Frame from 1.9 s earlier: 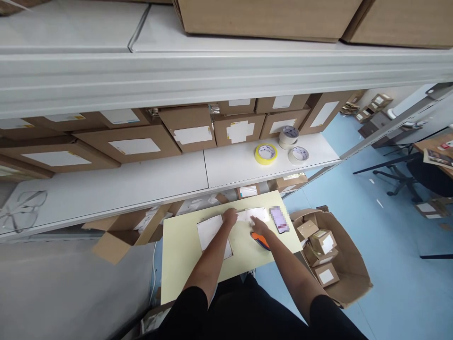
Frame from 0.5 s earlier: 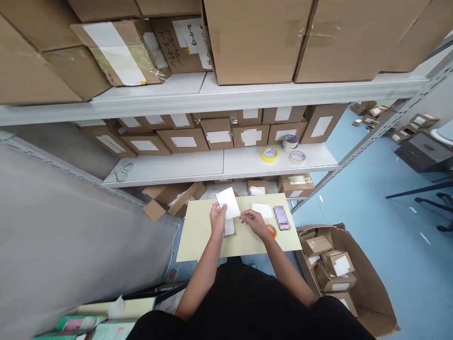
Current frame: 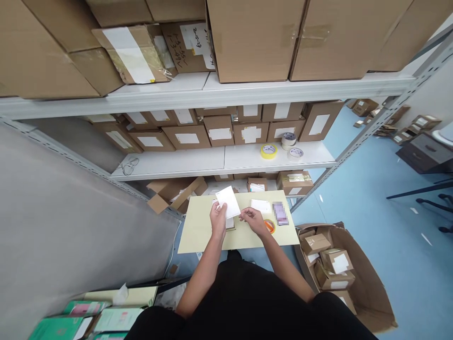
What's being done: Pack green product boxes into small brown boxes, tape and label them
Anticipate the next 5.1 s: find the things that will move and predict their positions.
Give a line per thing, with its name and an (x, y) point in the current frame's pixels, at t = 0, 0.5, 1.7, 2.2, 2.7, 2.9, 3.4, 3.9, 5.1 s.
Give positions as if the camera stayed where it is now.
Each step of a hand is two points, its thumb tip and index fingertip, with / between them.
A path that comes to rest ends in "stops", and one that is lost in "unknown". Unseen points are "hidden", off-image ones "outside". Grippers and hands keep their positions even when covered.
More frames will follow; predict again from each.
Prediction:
white shipping label: (228, 202) (225, 208) (223, 206) (164, 196) (130, 219) (147, 212) (202, 209) (219, 216) (222, 214)
label backing paper: hidden hidden hidden (204, 207) (161, 194) hidden hidden hidden hidden
left hand: (226, 203)/(223, 202) (235, 210)/(224, 199) (224, 204)/(227, 210) (155, 198)/(163, 201) (122, 219)/(134, 223) (144, 217)/(150, 219) (194, 219)/(195, 218) (212, 224)/(209, 226) (214, 227)/(212, 226)
right hand: (240, 214)/(241, 215) (240, 214)/(240, 216) (220, 208)/(225, 210) (208, 205)/(214, 208) (163, 195)/(168, 196) (164, 205)/(167, 211) (199, 217)/(202, 220) (218, 225)/(226, 220) (224, 228)/(227, 224)

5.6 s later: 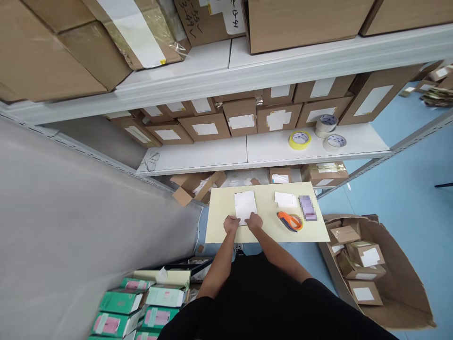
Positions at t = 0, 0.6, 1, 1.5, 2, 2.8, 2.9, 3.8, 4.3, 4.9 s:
small taped brown box: (246, 207) (246, 207) (246, 208) (233, 207) (267, 196) (397, 292) (394, 292) (374, 291) stops
left hand: (239, 220)/(235, 220) (238, 219)/(230, 216) (244, 219)/(245, 206) (227, 219)/(224, 213) (253, 214)/(251, 200) (422, 306)/(416, 297) unknown
right hand: (247, 220)/(250, 218) (247, 220)/(251, 220) (254, 222)/(255, 228) (235, 218)/(236, 215) (265, 222)/(270, 214) unknown

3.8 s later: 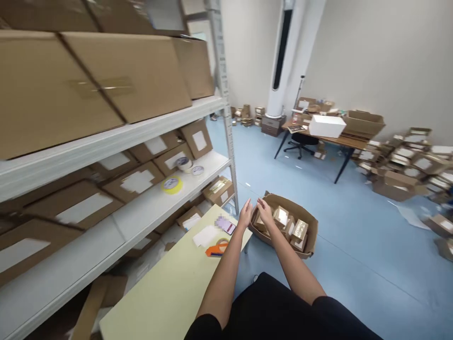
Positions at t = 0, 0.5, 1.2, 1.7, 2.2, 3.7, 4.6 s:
orange and blue tape dispenser: (217, 248) (217, 248) (219, 252) (225, 255) (192, 267) (128, 266) (136, 213)
left hand: (252, 203)/(251, 198) (178, 254)/(183, 244) (199, 272)/(200, 267) (198, 285)/(199, 282) (166, 277)/(169, 268) (82, 284)/(102, 273) (99, 294)/(80, 284)
right hand: (257, 203)/(256, 198) (199, 247)/(199, 238) (225, 259)/(223, 251) (224, 262)/(223, 255) (195, 273)/(197, 262) (150, 266)/(154, 253) (154, 215)/(148, 210)

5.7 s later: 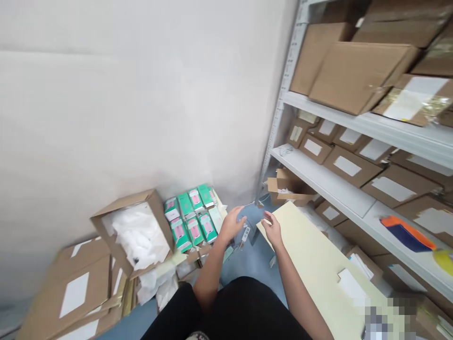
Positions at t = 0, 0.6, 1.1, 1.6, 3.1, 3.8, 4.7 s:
green product box: (180, 234) (180, 234) (175, 234) (175, 231) (325, 234) (306, 225) (302, 224)
left hand: (245, 217)/(247, 207) (188, 244)/(187, 235) (189, 249)/(187, 240) (186, 245)/(182, 239) (309, 239)/(310, 234) (305, 232)/(309, 222) (299, 229)/(306, 223)
right hand: (262, 219)/(264, 211) (193, 232)/(194, 224) (183, 241)/(186, 237) (187, 241)/(186, 232) (320, 243)/(316, 238) (301, 238)/(303, 233) (300, 233)/(302, 229)

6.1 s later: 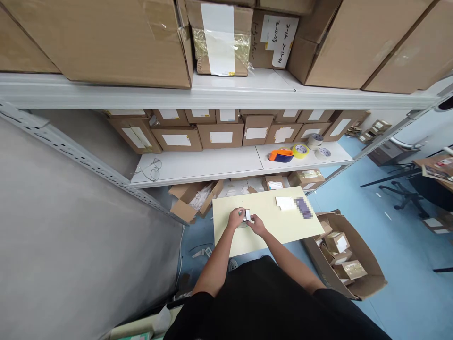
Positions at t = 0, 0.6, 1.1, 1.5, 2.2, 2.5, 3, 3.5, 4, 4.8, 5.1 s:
white bottle: hidden (245, 218) (246, 218) (246, 219) (263, 201) (270, 205) (279, 206) (290, 204) (282, 198) (254, 203) (250, 207)
left hand: (242, 214)/(246, 211) (247, 224)/(244, 209) (247, 227)/(245, 212) (246, 228)/(246, 212) (249, 227)/(241, 208) (256, 208)/(249, 197) (288, 204)/(275, 193) (300, 199)/(271, 176) (292, 195)/(262, 171) (260, 195)/(250, 188) (252, 202)/(244, 192)
right hand: (245, 222)/(248, 219) (254, 218)/(252, 212) unknown

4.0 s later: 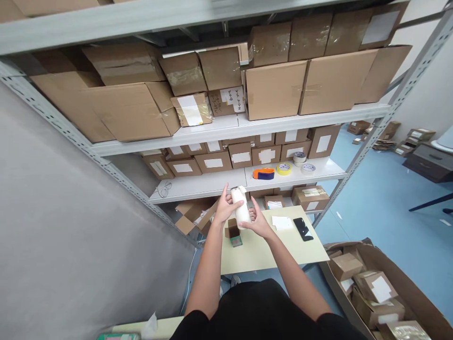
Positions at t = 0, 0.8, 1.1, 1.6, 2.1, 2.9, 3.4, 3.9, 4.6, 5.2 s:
white bottle: (241, 206) (230, 214) (228, 218) (230, 220) (232, 222) (236, 228) (235, 232) hidden hidden hidden
left hand: (243, 201)/(226, 184) (231, 205)/(224, 200) (230, 214)/(225, 205) (233, 222)/(229, 211) (233, 223)/(231, 214) (236, 233)/(236, 221) (230, 231)/(228, 224) (234, 231)/(232, 225) (232, 238)/(232, 231) (235, 237)/(233, 232)
right hand: (240, 223)/(251, 198) (230, 229)/(236, 208) (239, 232)/(242, 221) (242, 231)/(244, 234) (242, 231)/(243, 234) (242, 231)/(243, 234) (242, 231)/(242, 234) (238, 237)/(237, 232) stops

